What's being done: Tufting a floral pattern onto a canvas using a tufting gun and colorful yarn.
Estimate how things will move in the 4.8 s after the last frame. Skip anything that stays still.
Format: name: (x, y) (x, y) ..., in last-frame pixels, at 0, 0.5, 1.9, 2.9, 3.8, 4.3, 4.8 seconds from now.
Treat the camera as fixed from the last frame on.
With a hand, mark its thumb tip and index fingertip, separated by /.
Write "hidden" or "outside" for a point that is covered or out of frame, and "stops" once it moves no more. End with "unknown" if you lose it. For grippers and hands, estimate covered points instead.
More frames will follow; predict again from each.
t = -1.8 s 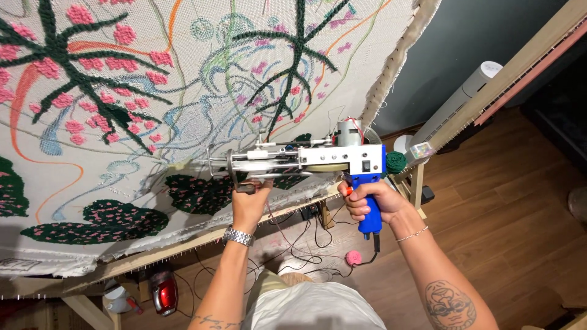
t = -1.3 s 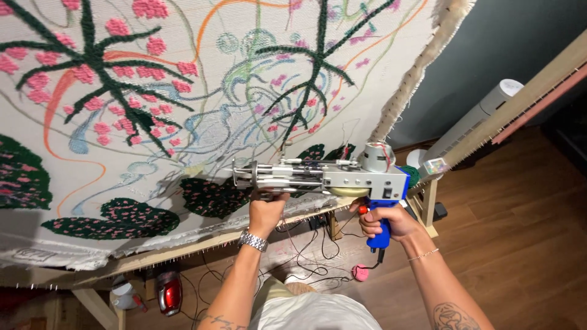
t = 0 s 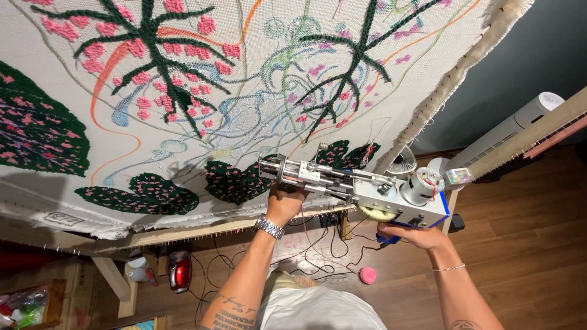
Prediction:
tufting gun with blue handle: (371, 191) (370, 196) (372, 200) (410, 178) (381, 186) (387, 188) (337, 199)
pink yarn strand: (305, 234) (305, 234) (305, 234) (305, 234) (305, 234) (341, 175) (402, 160)
left hand: (305, 183)/(309, 176) (308, 187)/(310, 180) (316, 187)/(314, 177) (350, 179)/(340, 182) (320, 134)/(318, 142) (341, 130)/(345, 131) (323, 133)/(336, 133)
right hand: (385, 229)/(384, 223) (389, 232)/(390, 211) (397, 231)/(396, 211) (421, 217)/(423, 197) (416, 256)/(412, 225) (372, 203)/(359, 189) (401, 154)/(394, 164)

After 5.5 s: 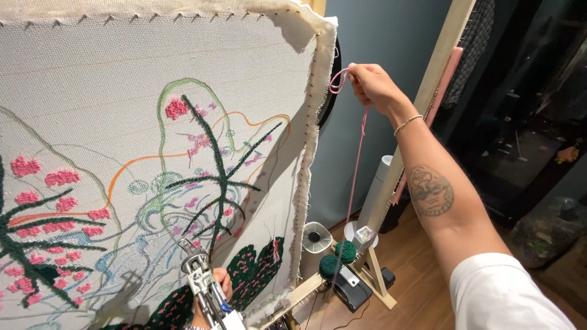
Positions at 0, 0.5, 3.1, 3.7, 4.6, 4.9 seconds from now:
tufting gun with blue handle: (211, 295) (208, 301) outside outside outside outside
pink yarn strand: (363, 124) (346, 129) hidden (324, 323) stops
right hand: (351, 65)/(359, 81) (341, 125)/(343, 137) outside outside outside outside

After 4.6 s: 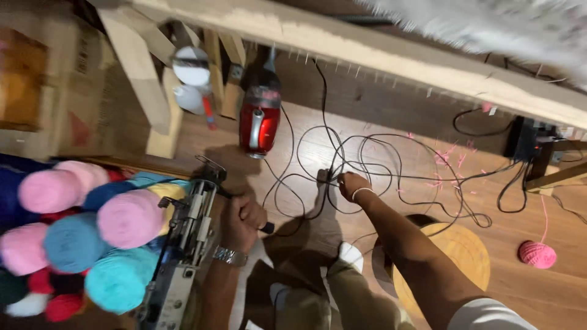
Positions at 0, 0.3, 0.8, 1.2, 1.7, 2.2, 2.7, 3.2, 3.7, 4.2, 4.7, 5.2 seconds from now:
tufting gun with blue handle: (186, 261) (224, 250) (255, 245) (258, 252) (140, 284) hidden hidden hidden hidden hidden hidden outside
black power cord: (326, 188) (326, 206) (322, 199) (327, 229) (262, 224) (306, 243) hidden hidden hidden hidden hidden hidden
left hand: (246, 197)/(241, 216) (270, 208)/(265, 226) (300, 187)/(312, 192) (304, 188)/(316, 185) (204, 277)/(213, 292) outside unknown
right hand: (343, 184)/(341, 183) (339, 181)/(336, 176) (338, 200)/(335, 196) (334, 199)/(328, 188) (332, 206)/(342, 183) outside outside unknown

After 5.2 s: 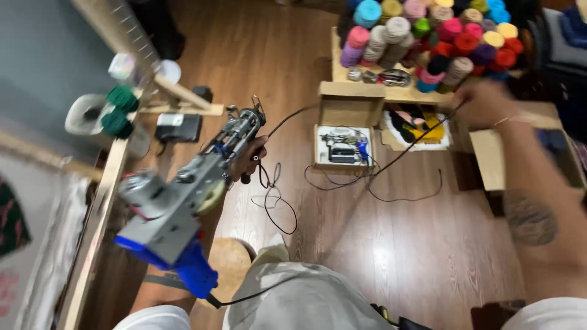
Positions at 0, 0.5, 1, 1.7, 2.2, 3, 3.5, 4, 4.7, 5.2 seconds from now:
tufting gun with blue handle: (188, 192) (346, 124) (390, 84) (448, 8) outside outside (400, 11) (435, 41) (484, 30) outside
black power cord: (408, 147) (413, 125) (353, 137) (384, 133) (364, 115) (367, 128) (400, 108) (391, 97) (443, 85) (459, 66)
left hand: (260, 137)/(256, 154) (309, 78)/(303, 91) (348, 69)/(343, 85) (399, 15)/(387, 43) outside/(417, 13) outside/(352, 6) (365, 20)/(355, 41) (404, 26)/(389, 49) (410, 13)/(453, 18) (463, 35)/(465, 43)
right hand: (444, 129)/(443, 124) (405, 185)/(402, 174) (387, 138)/(398, 125) (430, 154)/(439, 147) (331, 164)/(328, 158) (381, 211)/(382, 209) (438, 139)/(436, 143) (424, 79)/(428, 71) (474, 67)/(474, 67) (478, 34)/(479, 28)

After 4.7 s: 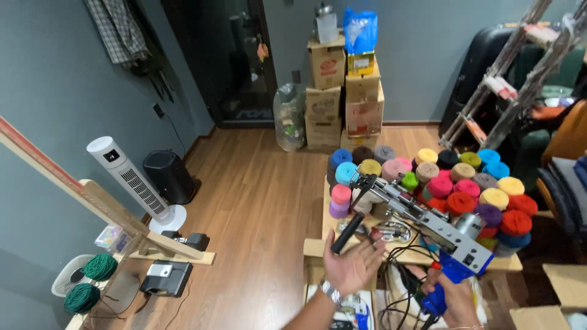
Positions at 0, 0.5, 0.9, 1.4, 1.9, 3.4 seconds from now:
tufting gun with blue handle: (431, 229) (406, 200) (380, 238) outside outside outside
tufting gun with blue handle: (353, 312) (353, 312) (353, 312) (353, 312) (353, 312) (324, 307)
black power cord: (399, 289) (405, 275) (388, 316) outside outside outside
left hand: (326, 231)/(375, 234) (402, 241)/(408, 246) (381, 265)/(385, 267) outside outside outside
right hand: (430, 271)/(431, 270) (418, 239)/(420, 231) (386, 276)/(391, 274) outside outside outside

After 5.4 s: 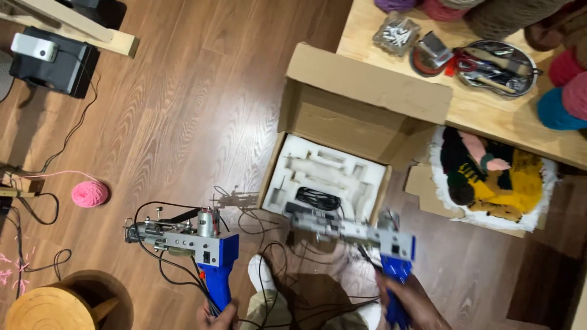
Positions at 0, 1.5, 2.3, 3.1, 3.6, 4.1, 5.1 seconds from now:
tufting gun with blue handle: (362, 235) (344, 174) (325, 167) hidden hidden hidden hidden
tufting gun with blue handle: hidden (156, 234) (156, 255) outside hidden hidden hidden
black power cord: (339, 270) (330, 240) (309, 234) hidden hidden hidden hidden
black power cord: hidden (153, 269) (157, 293) outside outside outside outside
right hand: (377, 275)/(380, 280) (350, 206)/(351, 206) (303, 224)/(306, 213) unknown

